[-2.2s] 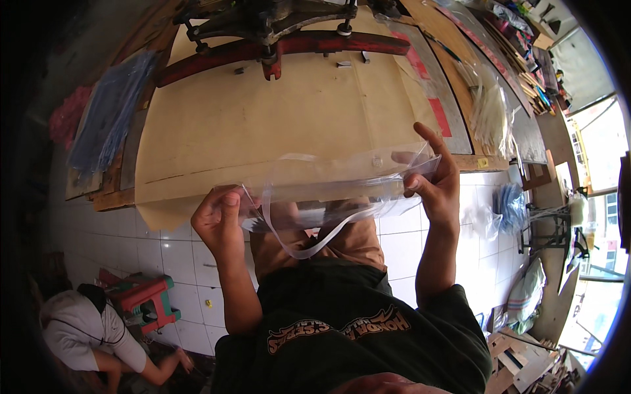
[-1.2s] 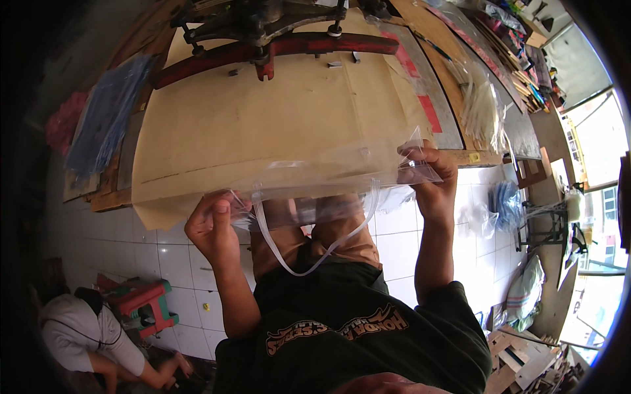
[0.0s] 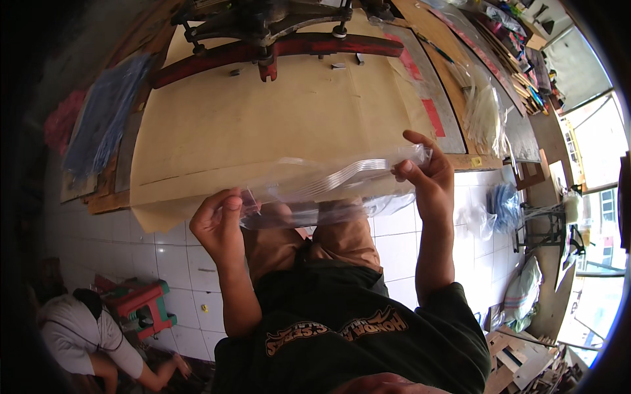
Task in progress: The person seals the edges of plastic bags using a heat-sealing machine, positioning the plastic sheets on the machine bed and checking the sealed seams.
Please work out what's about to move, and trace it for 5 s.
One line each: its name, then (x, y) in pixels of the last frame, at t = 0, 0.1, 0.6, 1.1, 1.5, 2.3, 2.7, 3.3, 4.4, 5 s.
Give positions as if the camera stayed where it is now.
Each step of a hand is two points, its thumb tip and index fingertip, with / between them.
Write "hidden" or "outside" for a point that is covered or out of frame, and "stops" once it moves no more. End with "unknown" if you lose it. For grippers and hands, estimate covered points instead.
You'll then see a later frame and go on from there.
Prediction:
clear plastic bag with handles: (330, 189) (330, 187) (329, 176) (333, 179) (334, 179) (333, 177) (330, 178) (323, 177) (331, 185) (313, 183)
left hand: (232, 196)/(230, 184) (236, 189)/(225, 171) (242, 170)/(249, 160) (259, 162)/(257, 149) (264, 164)/(264, 155) (257, 159)/(259, 156) (257, 162)/(257, 158) (246, 154)/(245, 152) (274, 198)/(264, 127) (294, 154)/(282, 64)
right hand: (401, 161)/(401, 149) (408, 161)/(403, 152) (415, 146)/(405, 142) (411, 157)/(403, 154) (416, 150)/(405, 152) (413, 141)/(402, 153) (411, 142)/(400, 154) (396, 157)/(393, 157) (389, 175)/(396, 170) (371, 171)/(374, 162)

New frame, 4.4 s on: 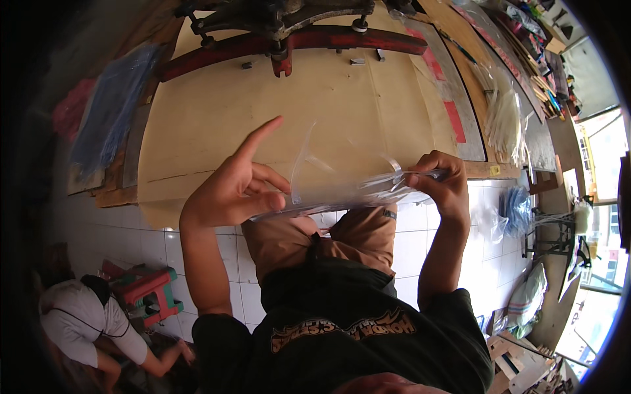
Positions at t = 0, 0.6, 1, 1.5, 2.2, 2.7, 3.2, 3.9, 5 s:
clear plastic bag with handles: (345, 191) (328, 185) (330, 181) (319, 176) (307, 182) (308, 170) (343, 188) (464, 237) (423, 194)
left hand: (285, 206)/(275, 127) (306, 165)/(294, 62) (299, 134)/(318, 98) (281, 122)/(300, 68) (274, 126)/(286, 83) (257, 102)/(274, 52) (92, 142)/(106, 34) (358, 250)/(405, 200) (329, 179)/(368, 143)
right hand: (405, 181)/(413, 176) (387, 177)/(391, 168) (384, 165)/(389, 149) (408, 173)/(415, 125) outside (523, 247)/(532, 188) (365, 255)/(357, 215) (469, 261)/(462, 248) (454, 196)/(453, 195)

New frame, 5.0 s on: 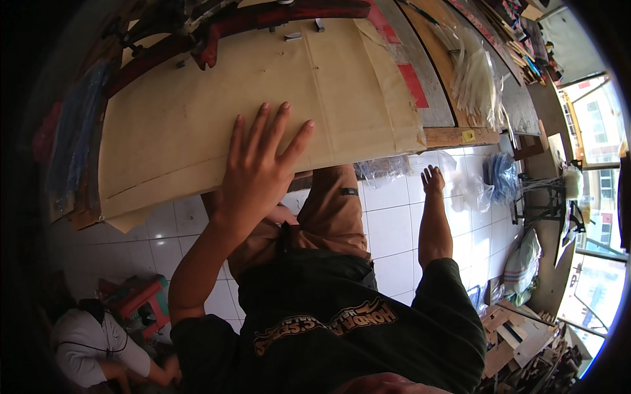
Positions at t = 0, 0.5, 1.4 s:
left hand: (282, 164)/(314, 120) (286, 164)/(317, 120) (82, 172)/(75, 156)
right hand: (438, 169)/(437, 168) (399, 225)/(397, 225) (337, 182)/(338, 179)

